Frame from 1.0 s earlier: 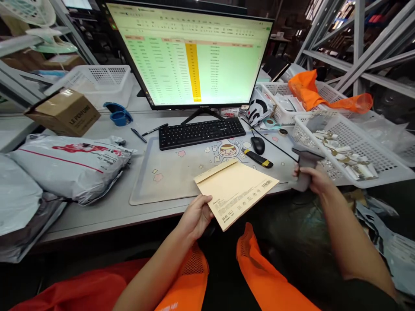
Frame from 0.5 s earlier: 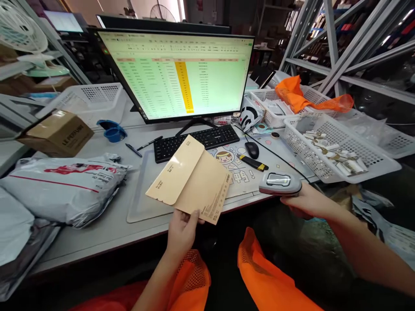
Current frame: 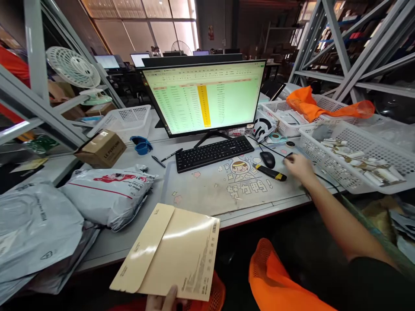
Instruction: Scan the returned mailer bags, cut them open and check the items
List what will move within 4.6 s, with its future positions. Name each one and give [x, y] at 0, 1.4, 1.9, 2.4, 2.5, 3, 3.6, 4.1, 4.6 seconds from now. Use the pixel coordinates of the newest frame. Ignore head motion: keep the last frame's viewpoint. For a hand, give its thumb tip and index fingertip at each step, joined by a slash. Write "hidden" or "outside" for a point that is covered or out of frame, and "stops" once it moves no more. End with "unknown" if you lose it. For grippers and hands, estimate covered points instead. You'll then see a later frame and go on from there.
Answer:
grey barcode scanner: hidden [299, 169] [287, 183] [268, 205] [263, 211] [293, 201] [296, 180] [301, 172] [301, 172]
grey printed mailer bag: [36, 229] hidden [21, 252] [181, 213] [192, 211] [185, 221] [192, 224] [185, 218] [188, 217]

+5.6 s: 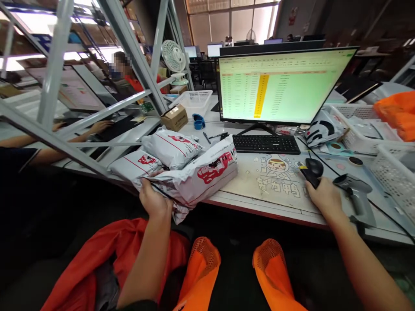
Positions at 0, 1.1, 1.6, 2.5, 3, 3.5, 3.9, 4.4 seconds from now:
grey printed mailer bag: [198, 177] [206, 181] [244, 187] [237, 202] [241, 202] [233, 200] [233, 200] [231, 205]
black and yellow utility knife: [310, 177] [246, 138] [304, 147] [256, 193] [248, 198] [367, 161] [310, 183] [310, 183]
left hand: [143, 174]/[156, 172] [187, 179]/[188, 184] [210, 170]/[207, 171] [228, 182]/[228, 185] [223, 189]/[224, 194] [214, 193]/[213, 199] [235, 185]/[231, 193] [212, 173]/[205, 178]
right hand: [305, 181]/[315, 180] [241, 142]/[242, 143] [282, 159]/[291, 155] [261, 200]/[263, 190] [252, 206]/[255, 193] [343, 160]/[356, 164] [272, 180]/[271, 172] [267, 219]/[275, 226]

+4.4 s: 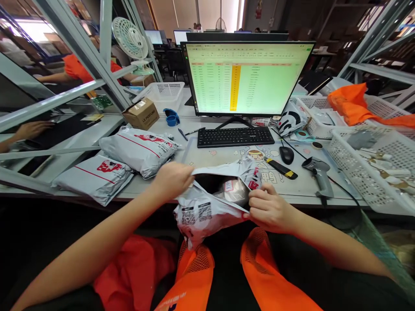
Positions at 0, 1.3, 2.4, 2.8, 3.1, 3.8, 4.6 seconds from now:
grey printed mailer bag: [214, 203] [220, 201] [175, 206] stops
clear Beauty bag with cream garment: [233, 192] [215, 153] [223, 175] [224, 176] [225, 177] [235, 180] [231, 181]
left hand: [191, 173]/[183, 179] [188, 219]/[198, 214] [204, 121]/[201, 135] [204, 126]/[199, 137] [227, 131]/[229, 121] [185, 132]/[183, 136] [192, 137]/[194, 139]
right hand: [250, 211]/[258, 216] [244, 136]/[248, 147] [249, 171]/[253, 150] [271, 123]/[264, 127] [257, 120]/[255, 123] [298, 130]/[291, 131] [243, 133]/[240, 139]

